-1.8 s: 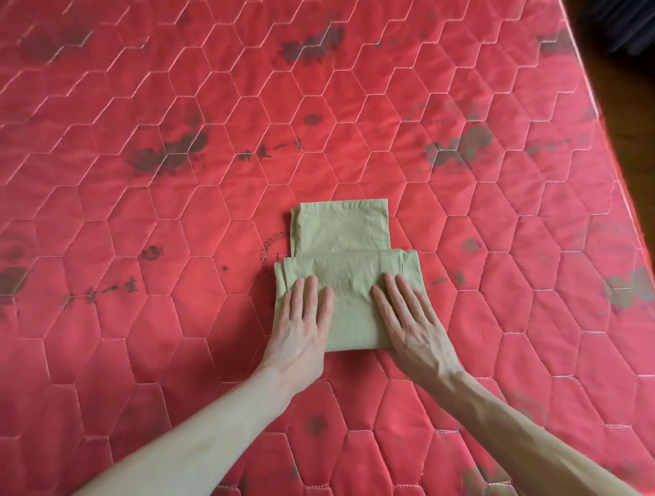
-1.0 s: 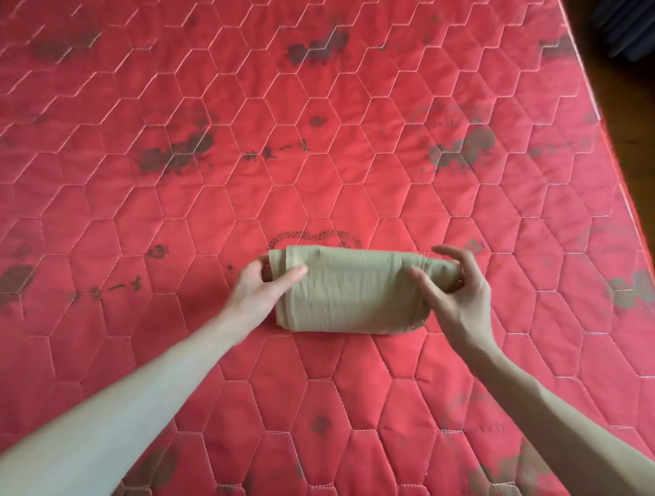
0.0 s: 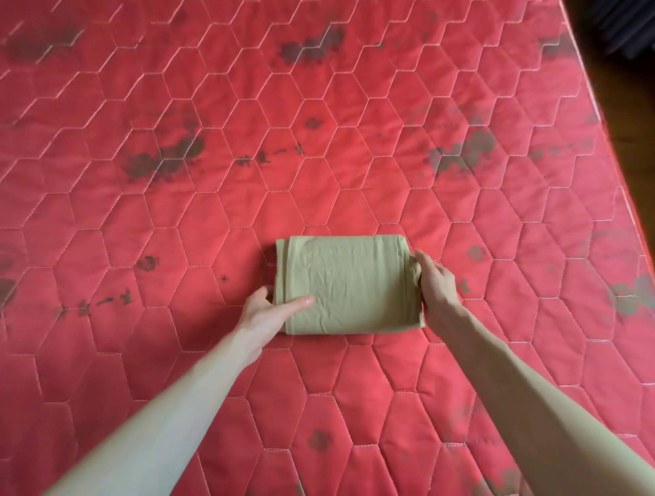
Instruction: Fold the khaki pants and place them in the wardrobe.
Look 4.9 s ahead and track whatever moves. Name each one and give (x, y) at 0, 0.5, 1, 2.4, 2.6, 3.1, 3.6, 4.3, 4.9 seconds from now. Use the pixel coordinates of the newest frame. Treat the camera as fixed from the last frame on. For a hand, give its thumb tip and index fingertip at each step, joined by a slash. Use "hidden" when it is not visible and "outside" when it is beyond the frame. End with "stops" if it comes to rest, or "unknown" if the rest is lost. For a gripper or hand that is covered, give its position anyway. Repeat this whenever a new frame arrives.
khaki pants: (349, 284) (344, 290) (330, 281) hidden hidden hidden hidden hidden hidden
left hand: (317, 300)/(296, 291) (315, 313)/(299, 293) (291, 344)/(273, 312) unknown
right hand: (412, 253)/(406, 267) (392, 264)/(394, 254) (413, 248)/(427, 205) unknown

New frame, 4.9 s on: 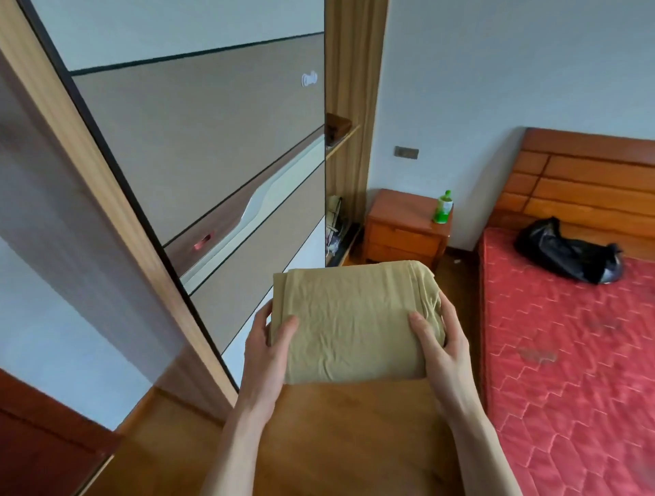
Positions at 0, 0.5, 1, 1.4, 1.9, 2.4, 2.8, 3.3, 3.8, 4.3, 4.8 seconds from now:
khaki pants: (355, 322) (395, 234) (412, 185) (405, 161) (394, 123) (388, 115) (389, 105) (373, 105) (352, 90) (340, 94) (333, 107)
left hand: (294, 316)/(288, 299) (353, 225)/(347, 215) (377, 180)/(373, 174) (375, 159)/(370, 154) (371, 119)/(365, 121) (366, 116)/(363, 114) (372, 105)/(366, 105) (358, 107)/(346, 111) (339, 98)/(329, 100) (326, 101)/(317, 104) (323, 110)/(314, 114)
right hand: (413, 309)/(427, 282) (433, 229)/(449, 215) (444, 181)/(458, 167) (431, 157)/(444, 145) (416, 118)/(426, 112) (407, 113)/(414, 105) (403, 103)/(405, 99) (382, 99)/(380, 104) (358, 88)/(355, 86) (342, 93)/(342, 89) (336, 102)/(333, 104)

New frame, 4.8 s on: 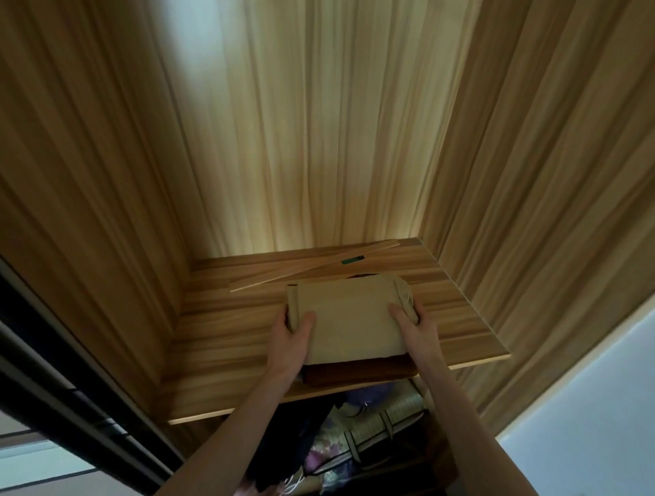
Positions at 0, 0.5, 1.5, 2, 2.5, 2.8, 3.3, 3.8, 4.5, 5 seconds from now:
khaki pants: (351, 318) (350, 323) (340, 336) (340, 336) (340, 336) (340, 336) (340, 336) (340, 336) hidden hidden
grey and white sliding wardrobe door: (36, 460) (36, 460) (36, 460) (36, 460) outside outside outside (33, 294) (176, 287) (247, 290)
left hand: (313, 310)/(302, 301) (329, 317)/(315, 296) (119, 361)/(112, 308) outside outside (61, 362)/outside outside (112, 336)/(73, 273) (242, 356)/(229, 290) (272, 377)/(272, 317)
right hand: (391, 302)/(406, 293) (372, 310)/(382, 285) (217, 333)/(246, 294) outside outside/(81, 329) (82, 407)/(154, 329) (6, 386)/(14, 308) (186, 330)/(219, 266) (297, 348)/(332, 291) (348, 340)/(395, 284)

